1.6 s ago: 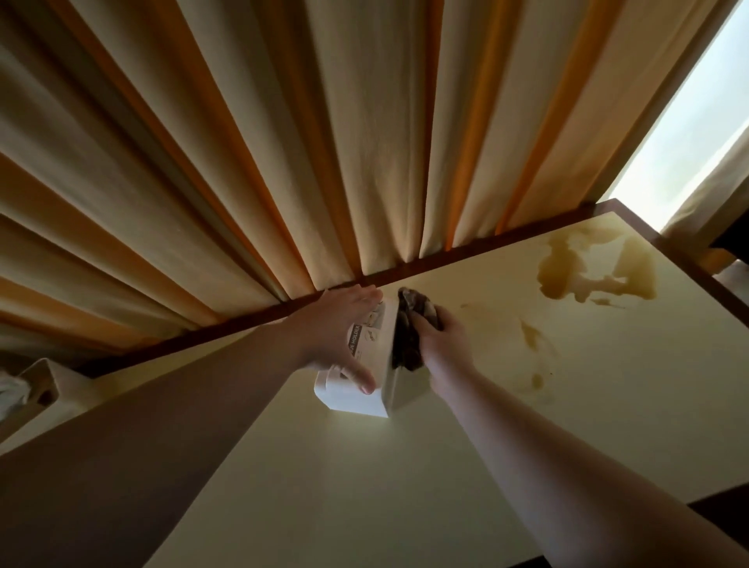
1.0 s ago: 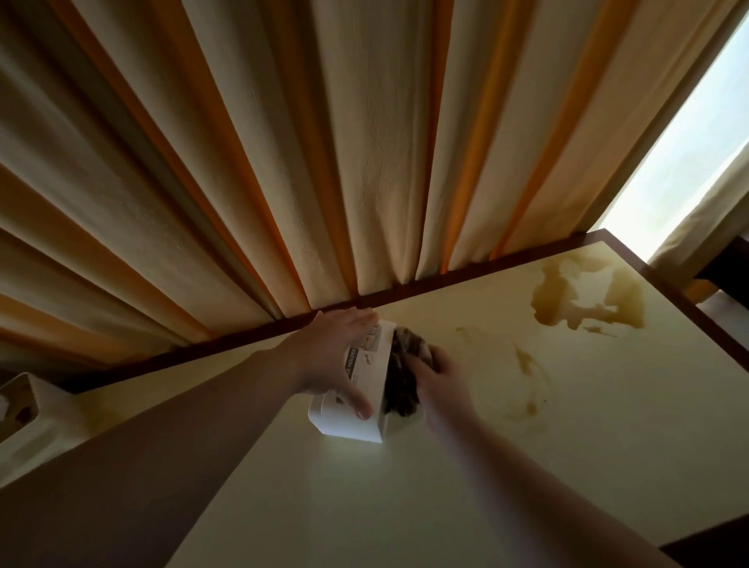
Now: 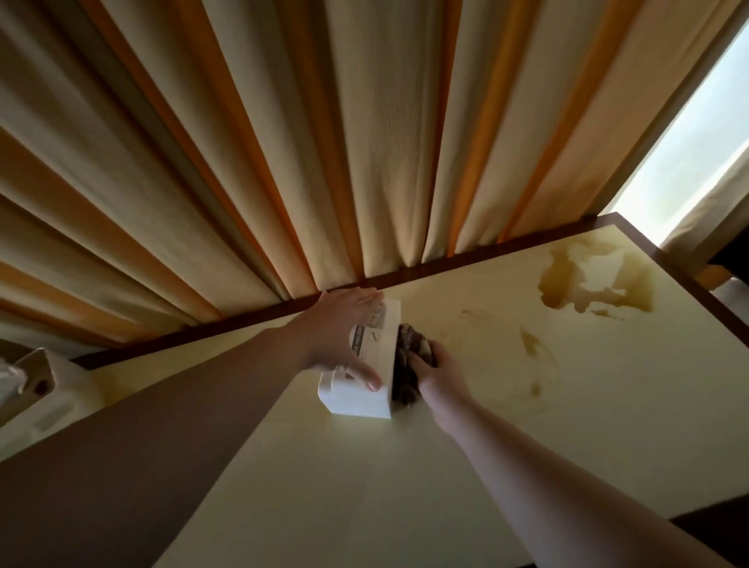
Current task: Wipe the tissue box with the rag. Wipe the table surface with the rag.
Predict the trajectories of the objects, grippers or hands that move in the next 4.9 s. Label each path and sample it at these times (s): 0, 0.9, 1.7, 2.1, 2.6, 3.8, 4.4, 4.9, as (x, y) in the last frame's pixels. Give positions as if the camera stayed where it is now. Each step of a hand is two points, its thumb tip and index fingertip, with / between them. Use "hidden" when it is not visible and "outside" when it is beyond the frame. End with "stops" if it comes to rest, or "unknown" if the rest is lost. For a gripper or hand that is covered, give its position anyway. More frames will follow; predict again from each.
checkered brown rag: (408, 364) (404, 397) (406, 401) (410, 363) (422, 415) (518, 394) (490, 324) (502, 415)
left hand: (383, 388)/(382, 289) (380, 390)/(381, 290) (380, 387)/(383, 288) (380, 388)/(384, 289) (364, 380)/(393, 287) (448, 429)/(425, 379) (473, 459)/(414, 384) (479, 465)/(414, 384)
right hand: (404, 353)/(405, 348) (407, 383)/(410, 382) (414, 392)/(408, 390) (410, 350)/(408, 349) (426, 414)/(424, 387) (527, 412)/(530, 387) (494, 331)/(490, 311) (521, 445)/(506, 424)

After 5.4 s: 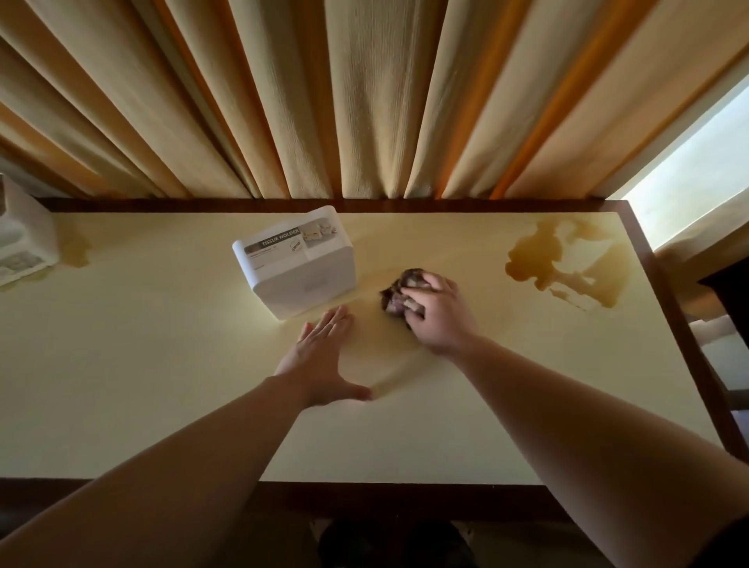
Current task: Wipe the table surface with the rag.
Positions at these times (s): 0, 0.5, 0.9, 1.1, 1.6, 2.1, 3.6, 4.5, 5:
checkered brown rag: (405, 296) (432, 353) (384, 379) (392, 392) (409, 399) (409, 399) (409, 399) (347, 252) (293, 297)
white tissue box with wooden lid: (296, 262) (296, 262) (296, 262) (296, 262) (296, 262) (312, 256) (439, 232) stops
left hand: (378, 393)/(346, 306) (368, 400)/(345, 308) (355, 403)/(346, 312) (352, 395)/(343, 313) (292, 335)/(264, 315) (286, 256)/(243, 224) (389, 309)/(373, 261) (272, 332)/(231, 271) (274, 334)/(232, 273)
right hand: (409, 311)/(405, 292) (441, 373)/(432, 348) (393, 407)/(381, 384) (395, 420)/(387, 387) (337, 302)/(363, 268) (315, 235)/(348, 192) (452, 306)/(486, 270) (337, 250)/(357, 233) (288, 308)/(282, 285)

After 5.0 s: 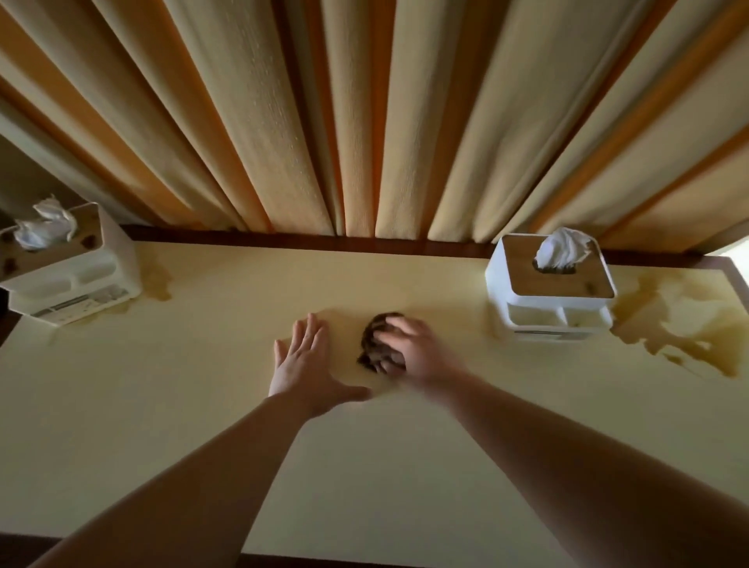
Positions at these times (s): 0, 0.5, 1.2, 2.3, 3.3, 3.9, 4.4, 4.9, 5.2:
checkered brown rag: (383, 344) (512, 395) (666, 382) (665, 319) (621, 323) (595, 279) (655, 326) (580, 359) (671, 354)
left hand: (377, 390)/(322, 316) (410, 394)/(373, 330) (621, 406)/(593, 353) (652, 415)/(594, 348) (652, 416)/(596, 351) (646, 418)/(594, 350) stops
right hand: (385, 359)/(375, 332) (518, 429)/(520, 399) (724, 391)/(729, 371) (702, 320)/(702, 306) (665, 340)/(657, 319) (633, 271)/(627, 260) (700, 328)/(692, 306) (653, 376)/(626, 350) (728, 362)/(717, 334)

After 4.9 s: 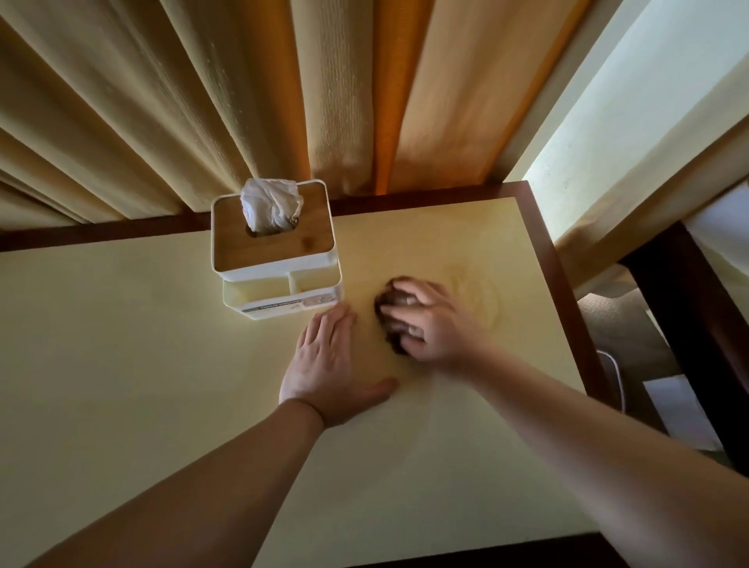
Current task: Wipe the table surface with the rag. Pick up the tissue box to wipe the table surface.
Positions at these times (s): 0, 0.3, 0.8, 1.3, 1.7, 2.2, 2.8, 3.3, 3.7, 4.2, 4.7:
checkered brown rag: (398, 315) (492, 294) (422, 349) (436, 282) (486, 369) (454, 210) (407, 359) (430, 390) stops
white tissue box with wooden lid: (277, 251) (277, 251) (277, 251) (277, 251) (277, 251) (277, 251) (277, 251) (277, 251) (277, 251) (396, 228) (492, 221)
left hand: (395, 379)/(349, 311) (395, 379)/(351, 313) (394, 380)/(351, 316) (394, 380)/(352, 314) (392, 384)/(353, 318) (390, 383)/(355, 312) (403, 389)/(345, 303) (303, 354)/(276, 323) (264, 310)/(205, 236) (371, 278)/(345, 202) (466, 262)/(449, 187)
right hand: (405, 334)/(384, 308) (490, 303)/(485, 273) (425, 372)/(412, 342) (432, 293)/(430, 267) (484, 387)/(478, 352) (446, 205)/(446, 188) (405, 388)/(387, 363) (339, 342)/(370, 285) (284, 303)/(323, 233) (403, 279)/(438, 227) (505, 273)/(544, 230)

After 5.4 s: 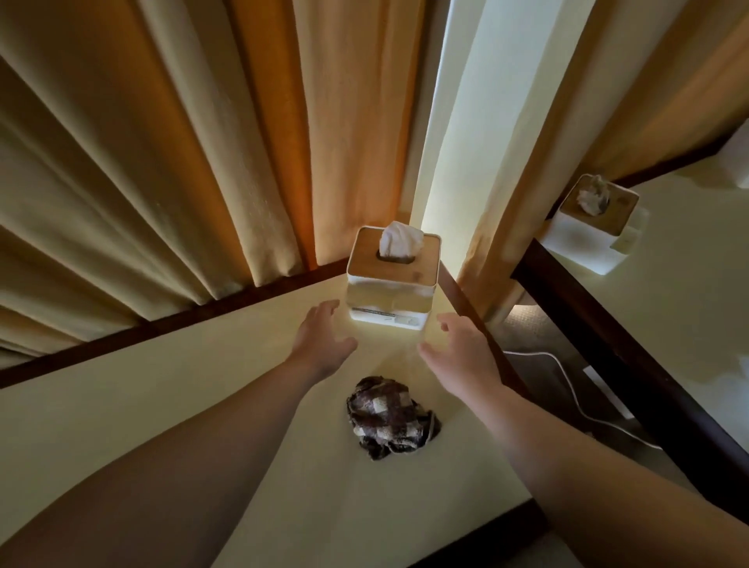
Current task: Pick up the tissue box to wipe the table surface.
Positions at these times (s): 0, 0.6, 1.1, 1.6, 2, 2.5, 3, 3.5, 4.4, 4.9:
checkered brown rag: (390, 417) (360, 408) (146, 511) outside outside stops
left hand: (356, 341)/(333, 302) (224, 482)/(215, 446) outside outside outside outside outside outside outside outside
right hand: (422, 340)/(438, 314) (357, 433)/(340, 404) outside/(55, 541) outside outside outside outside outside outside outside

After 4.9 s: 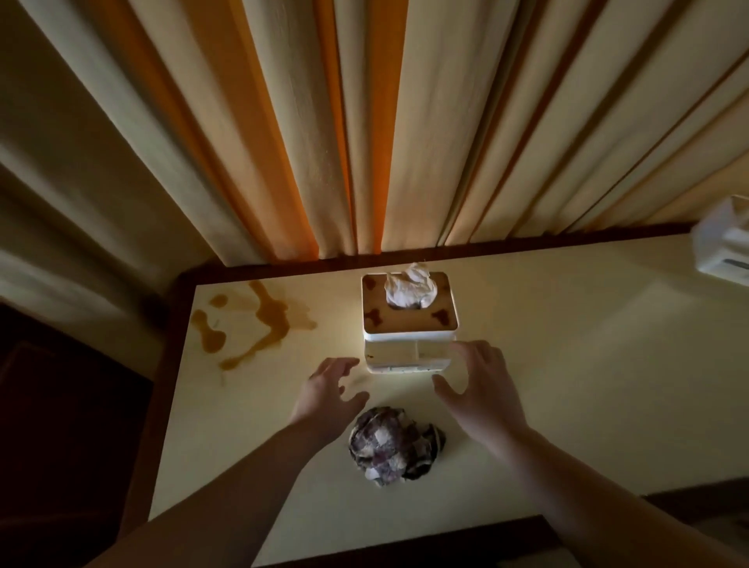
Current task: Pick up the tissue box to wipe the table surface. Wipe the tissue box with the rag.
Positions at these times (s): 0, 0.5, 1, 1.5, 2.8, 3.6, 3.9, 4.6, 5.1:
checkered brown rag: (393, 445) (382, 442) (398, 431) (467, 363) (443, 320) (448, 310) (429, 285) (432, 287) (439, 292)
left hand: (366, 395)/(356, 360) (353, 421)/(353, 389) (364, 399)/(361, 372) (409, 305)/(402, 280) (401, 286)/(406, 281) stops
right hand: (436, 378)/(446, 346) (379, 473)/(372, 428) (405, 446)/(390, 413) (482, 370)/(472, 330) (457, 322)/(443, 303) (461, 304)/(447, 299) (445, 281)/(441, 283) (445, 278)/(437, 278) (450, 281)/(436, 280)

